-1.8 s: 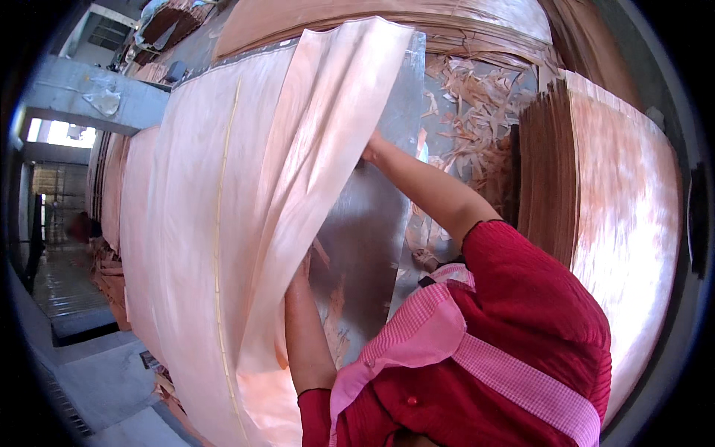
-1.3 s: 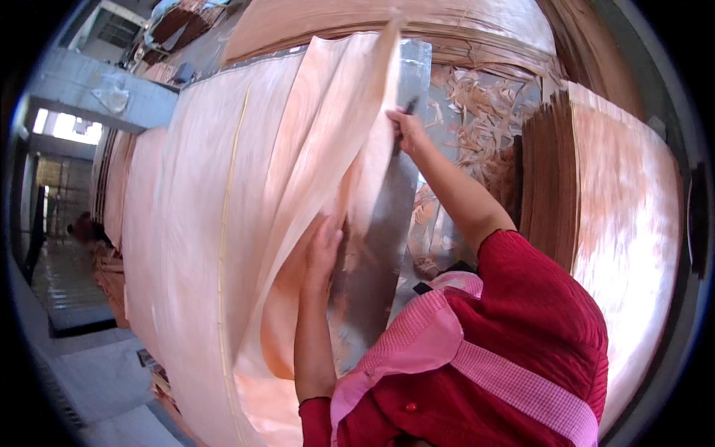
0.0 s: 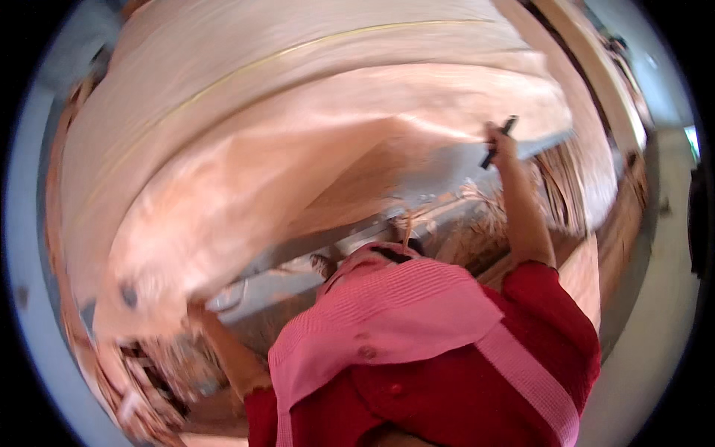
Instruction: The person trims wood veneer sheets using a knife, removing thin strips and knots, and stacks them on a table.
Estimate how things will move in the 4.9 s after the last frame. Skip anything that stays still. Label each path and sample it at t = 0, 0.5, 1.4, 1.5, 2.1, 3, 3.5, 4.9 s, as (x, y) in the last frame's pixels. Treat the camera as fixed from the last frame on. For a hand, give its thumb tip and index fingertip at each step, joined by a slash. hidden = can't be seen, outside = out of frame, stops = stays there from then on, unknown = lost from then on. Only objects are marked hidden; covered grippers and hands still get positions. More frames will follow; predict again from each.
veneer sheet with knot hole: (313, 151) (366, 142) (193, 230) (183, 237) (123, 289) (124, 274) (129, 271) (124, 279)
black utility knife: (499, 142) (467, 176) (367, 168) (333, 182) (253, 212) (275, 218) (273, 258) (228, 295)
left hand: (192, 289)/(194, 284) (179, 255)/(178, 253) (147, 302)/(141, 302) (148, 301)/(142, 301) (97, 326)/(92, 326) (112, 334)/(110, 331) (108, 329)/(108, 326) (90, 284)/(87, 287)
right hand: (489, 123)/(489, 126) (460, 161)/(460, 157) (363, 178)/(359, 171) (328, 190)/(323, 185) (254, 227)/(257, 224) (267, 226)/(280, 215) (263, 247)/(266, 244) (221, 282)/(227, 280)

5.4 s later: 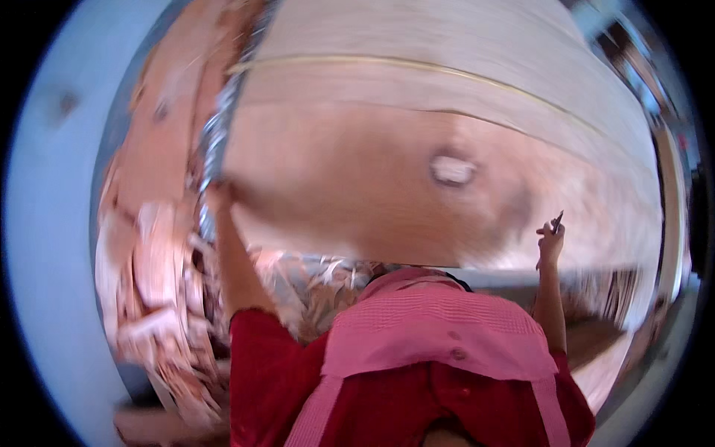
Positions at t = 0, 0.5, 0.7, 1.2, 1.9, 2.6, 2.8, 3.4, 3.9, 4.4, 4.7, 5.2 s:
veneer sheet with knot hole: (469, 192) (419, 184) (411, 173) (418, 179) (458, 183) stops
black utility knife: (553, 231) (356, 189) (355, 186) (356, 190) (352, 187) (232, 174) (258, 171) (328, 170) (464, 204) (514, 216) (524, 219) (548, 218)
left hand: (229, 182)/(224, 186) (236, 192)/(237, 188) (270, 208)/(268, 200) (263, 178)/(257, 169) (309, 163)/(308, 143) (258, 188)/(242, 180) (256, 188)/(242, 181) (304, 187)/(279, 166) (310, 181)/(289, 162) (419, 205)/(407, 176) (434, 202)/(424, 170) (487, 225)/(492, 194)
right hand: (543, 227)/(552, 220) (343, 184)/(345, 185) (344, 181)/(345, 181) (344, 185)/(349, 186) (344, 183)/(344, 187) (241, 172)/(237, 169) (266, 169)/(259, 166) (317, 178)/(318, 171) (459, 210)/(448, 195) (504, 218)/(497, 207) (516, 219)/(509, 211) (543, 221)/(535, 214)

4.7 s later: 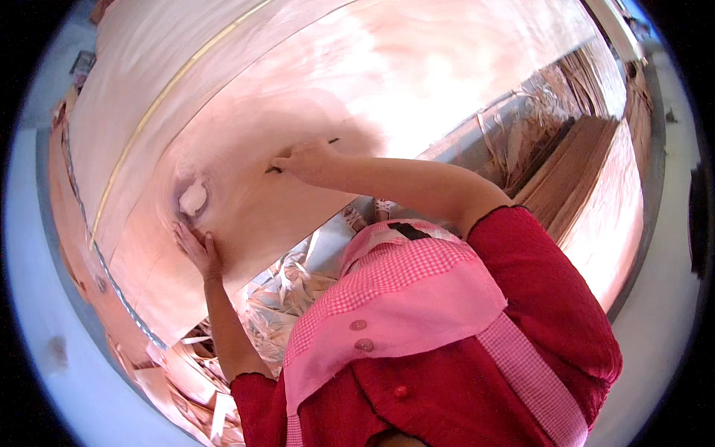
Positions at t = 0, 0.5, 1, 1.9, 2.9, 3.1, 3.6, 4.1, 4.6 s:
veneer sheet with knot hole: (302, 134) (302, 134) (302, 134) (302, 134) (302, 134) (302, 134) (302, 134) (302, 134) (523, 19)
black utility knife: (302, 156) (343, 120) (396, 82) (490, 14) (520, 12) (520, 14) (546, 12) (588, 16) (584, 17)
left hand: (209, 230)/(180, 220) (282, 190)/(256, 165) (363, 119)/(335, 94) (447, 68)/(429, 38) (488, 29)/(469, 8) (519, 28)/(505, 4) (542, 21)/(532, 3) (541, 18)/(535, 4) (547, 18)/(541, 4)
right hand: (287, 170)/(276, 168) (333, 132)/(322, 133) (384, 89)/(381, 86) (483, 18)/(476, 14) (521, 15)/(511, 12) (520, 15)/(513, 12) (546, 14)/(539, 10) (586, 18)/(579, 10) outside

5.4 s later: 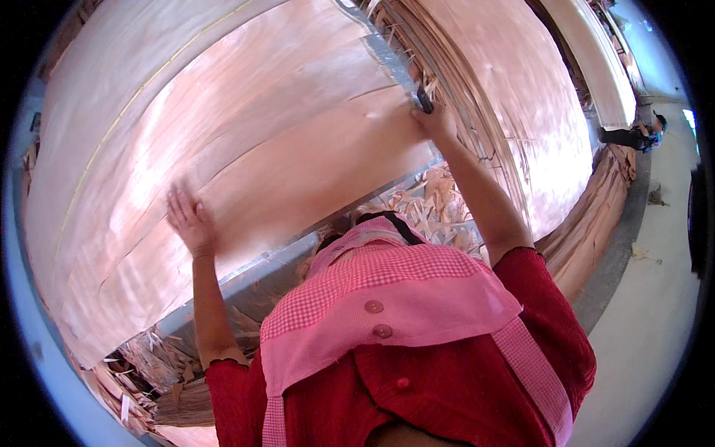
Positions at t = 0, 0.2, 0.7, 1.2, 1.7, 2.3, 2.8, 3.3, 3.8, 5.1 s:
black utility knife: (425, 101) (420, 99) (405, 99) (415, 88) (399, 110) (422, 150) (427, 166) (428, 124) (449, 93) (345, 93)
thin veneer offcut strip: hidden hidden hidden hidden hidden (445, 136) (445, 136) (440, 129) (448, 106) hidden
left hand: (200, 203)/(182, 188) (281, 167)/(269, 145) (386, 118)/(374, 93) (393, 117)/(386, 95) (384, 117)/(379, 96) (396, 120)/(397, 98) (409, 152)/(412, 114) (400, 131)/(400, 98) (378, 114)/(371, 105) outside
right hand: (413, 113)/(426, 113) (408, 112)/(422, 114) (398, 115)/(408, 114) (421, 103)/(417, 85) (408, 129)/(403, 109) (427, 173)/(426, 148) (434, 195)/(431, 168) (418, 139)/(426, 140) (443, 106)/(446, 101) outside

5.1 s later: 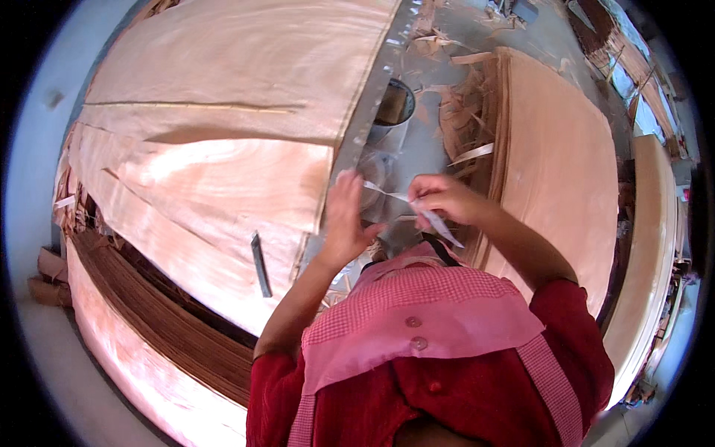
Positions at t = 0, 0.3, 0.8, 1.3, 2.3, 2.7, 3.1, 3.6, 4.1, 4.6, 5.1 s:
black utility knife: (260, 265) (260, 265) (260, 265) (260, 265) (260, 265) (260, 265) (260, 265) (260, 265) (255, 249) (243, 310) (190, 284)
white paper tape strip: (419, 208) (458, 111) (415, 109) (383, 158) (285, 268) (308, 266) (276, 218) (233, 233) (303, 247) (285, 355) (193, 287)
left hand: (378, 218)/(364, 180) (402, 169)/(402, 165) (415, 113)/(412, 110) (370, 219)/(365, 228) (269, 291)/(262, 294) (268, 249)/(240, 251) (215, 262)/(206, 255) (237, 250)/(221, 240) (264, 253)/(251, 243) (257, 314)/(238, 297) (167, 240)/(163, 228)
right hand: (424, 199)/(417, 193) (522, 72)/(514, 66) (422, 119)/(421, 114) (406, 135)/(383, 110) (291, 247)/(296, 241) (305, 250)/(310, 245) (221, 239)/(228, 239) (229, 225)/(235, 219) (297, 249)/(295, 245) (265, 318)/(262, 314) (184, 274)/(186, 271)

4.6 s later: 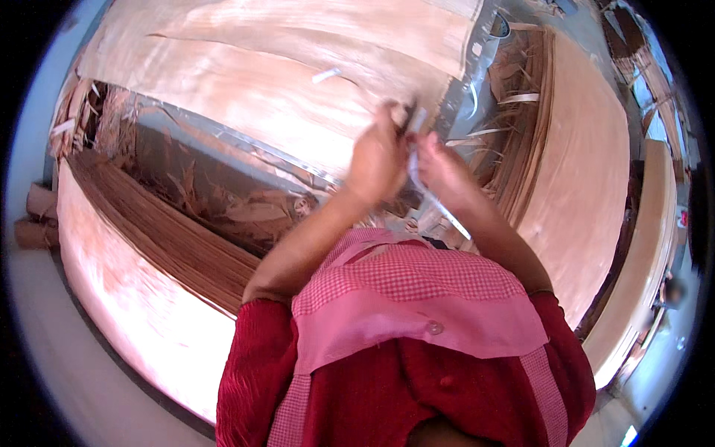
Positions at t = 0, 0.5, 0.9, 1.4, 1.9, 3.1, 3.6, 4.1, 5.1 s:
black utility knife: (406, 118) (276, 116) (261, 67) (200, 54) (194, 42) (135, 57) (143, 53) (145, 50) (111, 66)
white paper tape strip: (433, 199) (272, 128) (254, 108) (199, 85) (186, 83) (126, 80) (139, 67) (134, 80) (108, 77)
left hand: (404, 140)/(392, 107) (238, 78)/(237, 64) (244, 75)/(252, 54) (175, 57)/(177, 46) (179, 59)/(186, 43) (141, 54)/(144, 35) (145, 47)/(149, 39) (135, 56)/(140, 47) (111, 65)/(115, 57)
right hand: (425, 138)/(407, 142) (263, 110)/(263, 111) (255, 59)/(252, 68) (195, 59)/(197, 65) (193, 49)/(197, 55) (136, 58)/(135, 64) (146, 49)/(145, 55) (144, 55)/(147, 59) (115, 61)/(116, 65)

